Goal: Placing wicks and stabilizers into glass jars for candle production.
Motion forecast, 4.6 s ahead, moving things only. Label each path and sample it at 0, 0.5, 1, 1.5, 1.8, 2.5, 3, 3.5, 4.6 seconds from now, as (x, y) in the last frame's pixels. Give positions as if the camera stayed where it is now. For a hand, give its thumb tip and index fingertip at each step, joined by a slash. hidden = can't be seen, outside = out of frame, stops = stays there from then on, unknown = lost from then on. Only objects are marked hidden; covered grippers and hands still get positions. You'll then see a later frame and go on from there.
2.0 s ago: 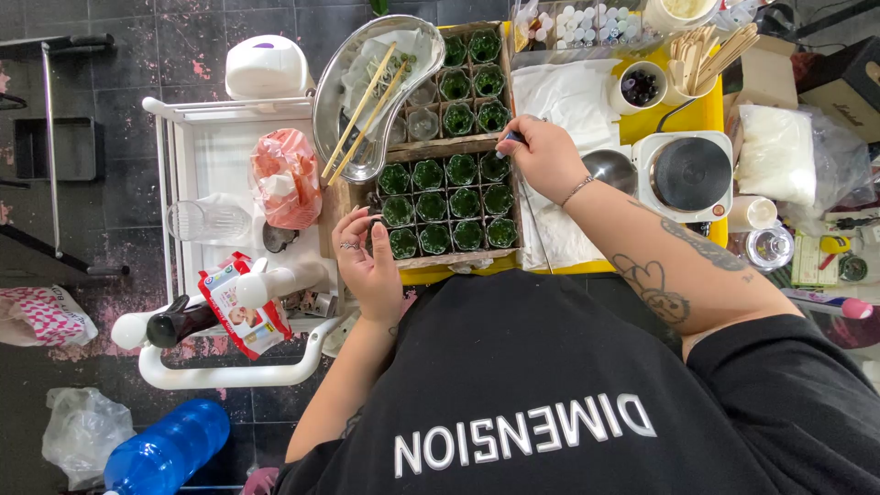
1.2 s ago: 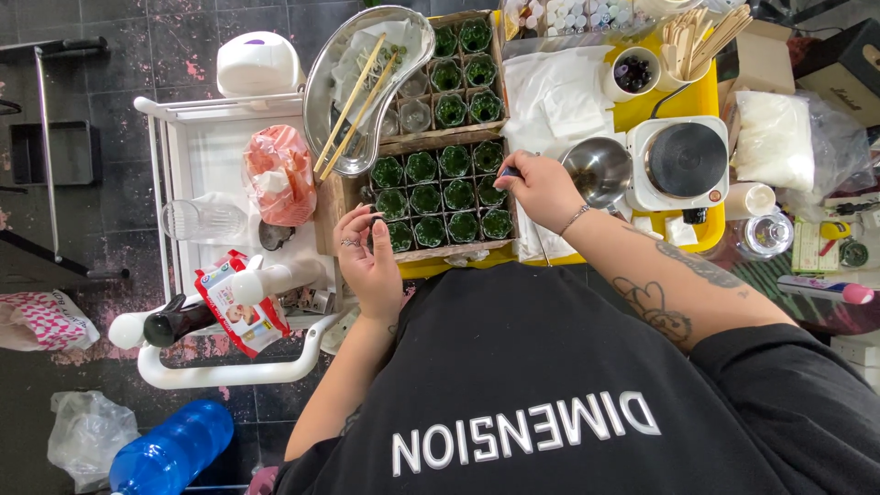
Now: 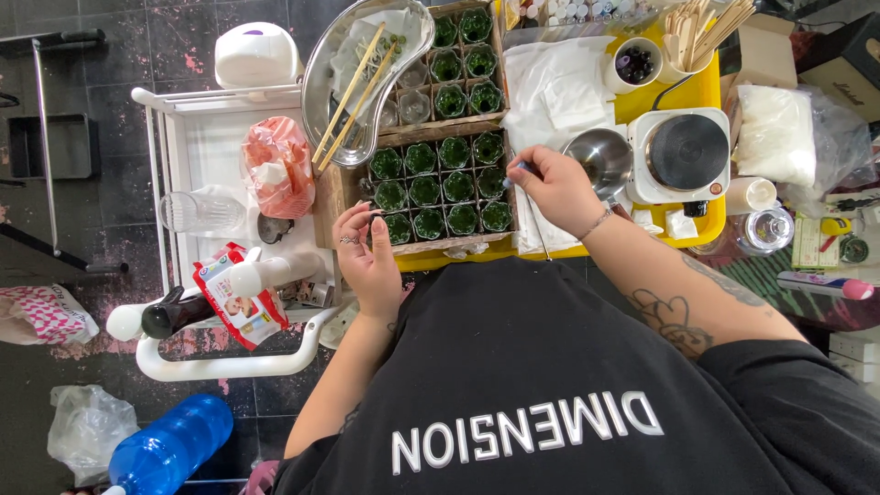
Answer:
small blue dye bottle: (521, 169) (512, 203) (511, 201) (498, 196) (477, 197) (476, 195) (476, 158) (470, 164) (468, 127)
small black bottle cap: (377, 213) (378, 213) (378, 215) (374, 219) (369, 221) (368, 221) (366, 221) (366, 219) (359, 222)
left hand: (377, 222)/(376, 215) (380, 222)/(378, 215) (378, 224)/(376, 217) (375, 227)/(371, 220) (371, 230)/(368, 224) (369, 229)/(366, 222) (368, 229)/(365, 223) (367, 228)/(366, 221) (360, 230)/(359, 222)
right hand: (512, 174)/(514, 170) (505, 209)/(507, 204) (505, 206)/(506, 202) (495, 198)/(495, 195) (469, 205)/(472, 199) (466, 204)/(473, 199) (469, 164)/(471, 161) (464, 169)/(470, 166) (457, 139)/(470, 129)

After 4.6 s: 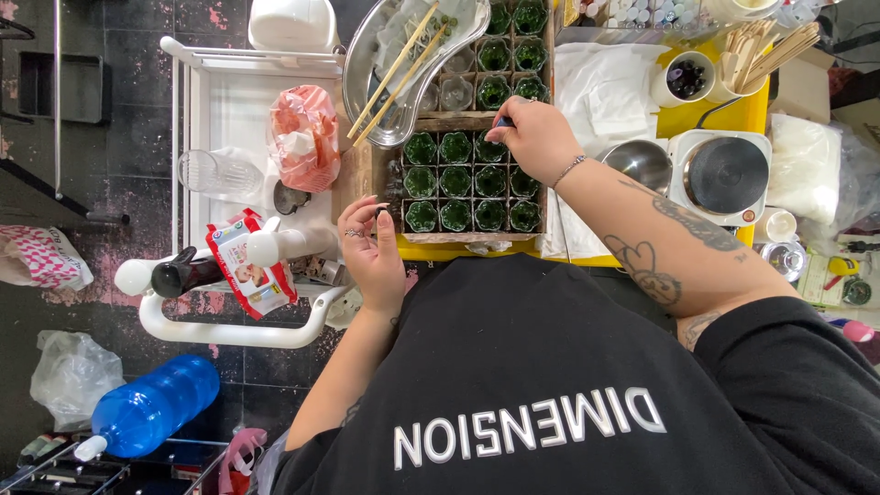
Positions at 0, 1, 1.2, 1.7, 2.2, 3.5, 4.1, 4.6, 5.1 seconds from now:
small blue dye bottle: (502, 124) (479, 119) (465, 123) (465, 122) (472, 143) (465, 196) (462, 197) (441, 200) (426, 201)
right hand: (489, 134)/(504, 125) (468, 124)/(475, 119) (450, 136)/(463, 124) (455, 131)/(465, 123) (457, 158)/(465, 149) (457, 205)/(463, 197) (456, 201)/(461, 196) (429, 216)/(437, 201) (420, 211)/(426, 202)

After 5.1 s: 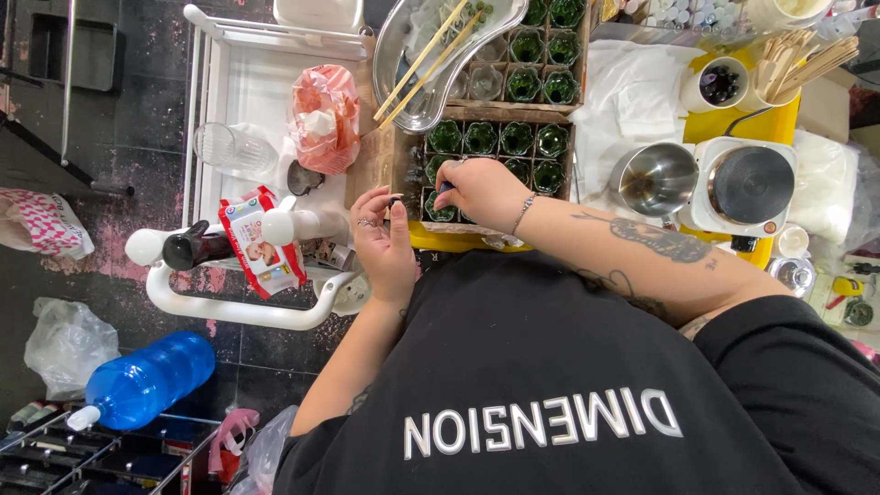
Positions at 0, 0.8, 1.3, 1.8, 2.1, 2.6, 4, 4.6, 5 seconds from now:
small blue dye bottle: (445, 188) (465, 136) (451, 146) (471, 112) (465, 111) (463, 110) (576, 219) (609, 234) (623, 202)
small black bottle cap: (396, 198) (393, 200) (393, 200) (389, 201) (388, 200) (387, 200) (544, 218) (614, 242) (596, 204)
left hand: (399, 207)/(393, 198) (395, 208)/(392, 199) (394, 208)/(389, 201) (392, 209)/(388, 200) (390, 208)/(386, 199) (389, 206)/(386, 197) (552, 235)/(544, 210) (593, 254)/(615, 248) (598, 212)/(596, 195)
right hand: (438, 198)/(445, 189) (448, 153)/(459, 138) (439, 159)/(450, 149) (455, 126)/(467, 115) (450, 125)/(463, 111) (449, 124)/(457, 114) (588, 237)/(597, 222) (608, 248)/(605, 225) (692, 189)/(618, 189)

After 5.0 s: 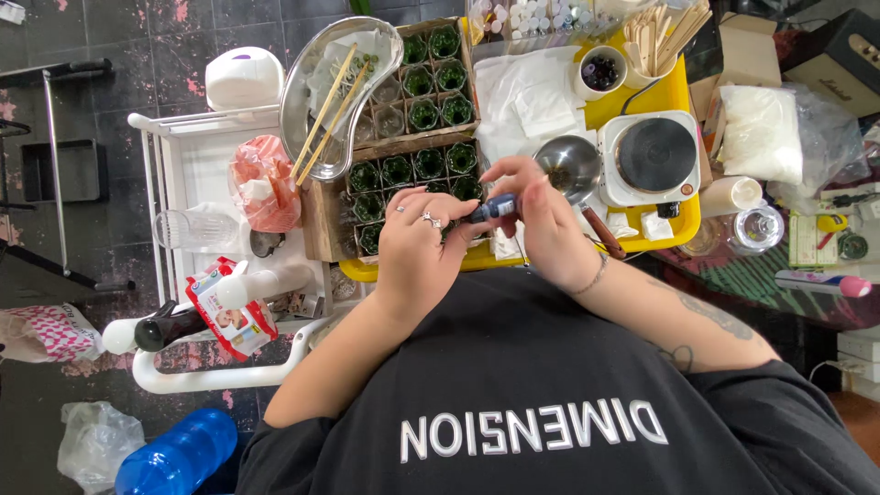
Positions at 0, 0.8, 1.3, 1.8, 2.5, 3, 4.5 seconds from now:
small blue dye bottle: (495, 208) (497, 212) (494, 214) (526, 181) (594, 73) hidden hidden
thin metal stirring rod: (502, 155) (502, 155) (502, 155) (502, 155) (502, 155) (502, 155) outside
left hand: (481, 220)/(469, 207) (480, 225)/(474, 206) (479, 221)/(476, 204) (473, 229)/(466, 166) (427, 250)/(422, 228) (429, 248)/(426, 227) (343, 248)/(343, 239)
right hand: (539, 183)/(495, 197) (525, 208)/(501, 201) (501, 221)/(496, 212) (532, 188)/(516, 181) (592, 82)/(593, 69) (585, 178)/(614, 179) outside/(540, 1)

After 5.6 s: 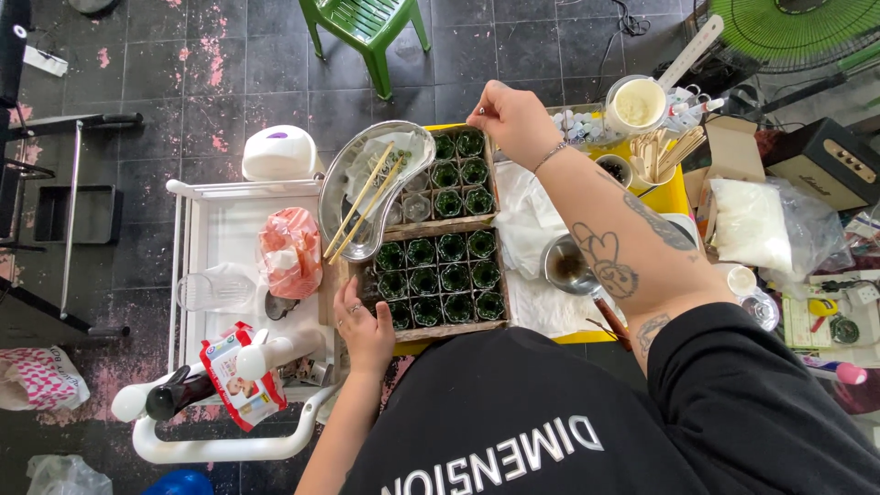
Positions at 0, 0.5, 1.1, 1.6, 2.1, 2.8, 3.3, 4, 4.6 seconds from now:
right hand: (469, 120)/(487, 114) (476, 111)/(492, 107) (480, 115)/(493, 112) (485, 113)/(497, 110) (482, 114)/(495, 110) (479, 113)/(493, 108) (485, 119)/(495, 114) (488, 119)/(496, 116) (480, 121)/(492, 118)

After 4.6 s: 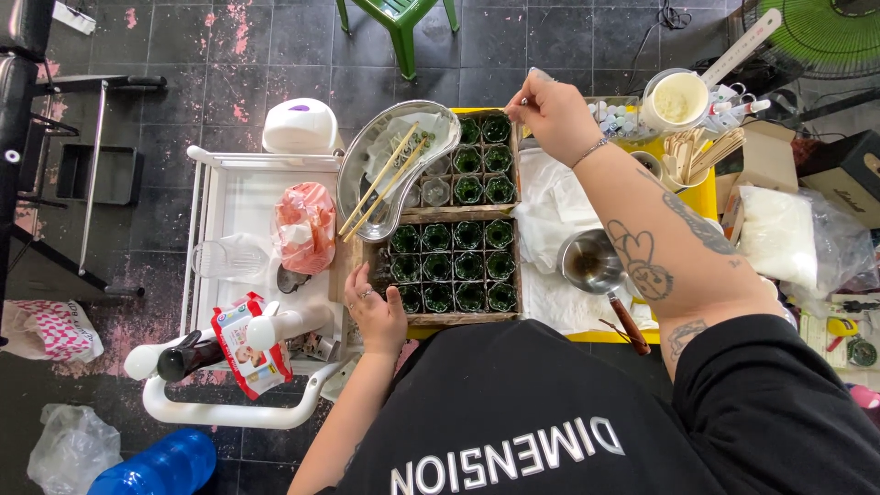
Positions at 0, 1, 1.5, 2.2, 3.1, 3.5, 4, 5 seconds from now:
thin metal stirring rod: (523, 102) (519, 105) (524, 101) (492, 91) (494, 96) (494, 97) (494, 94) (476, 90)
right hand: (513, 108)/(525, 106) (508, 111)/(521, 109) (513, 111)/(526, 106) (483, 98)/(494, 96) (485, 102)/(495, 99) (484, 106)/(492, 102) (487, 101)/(494, 99) (470, 96)/(476, 95)

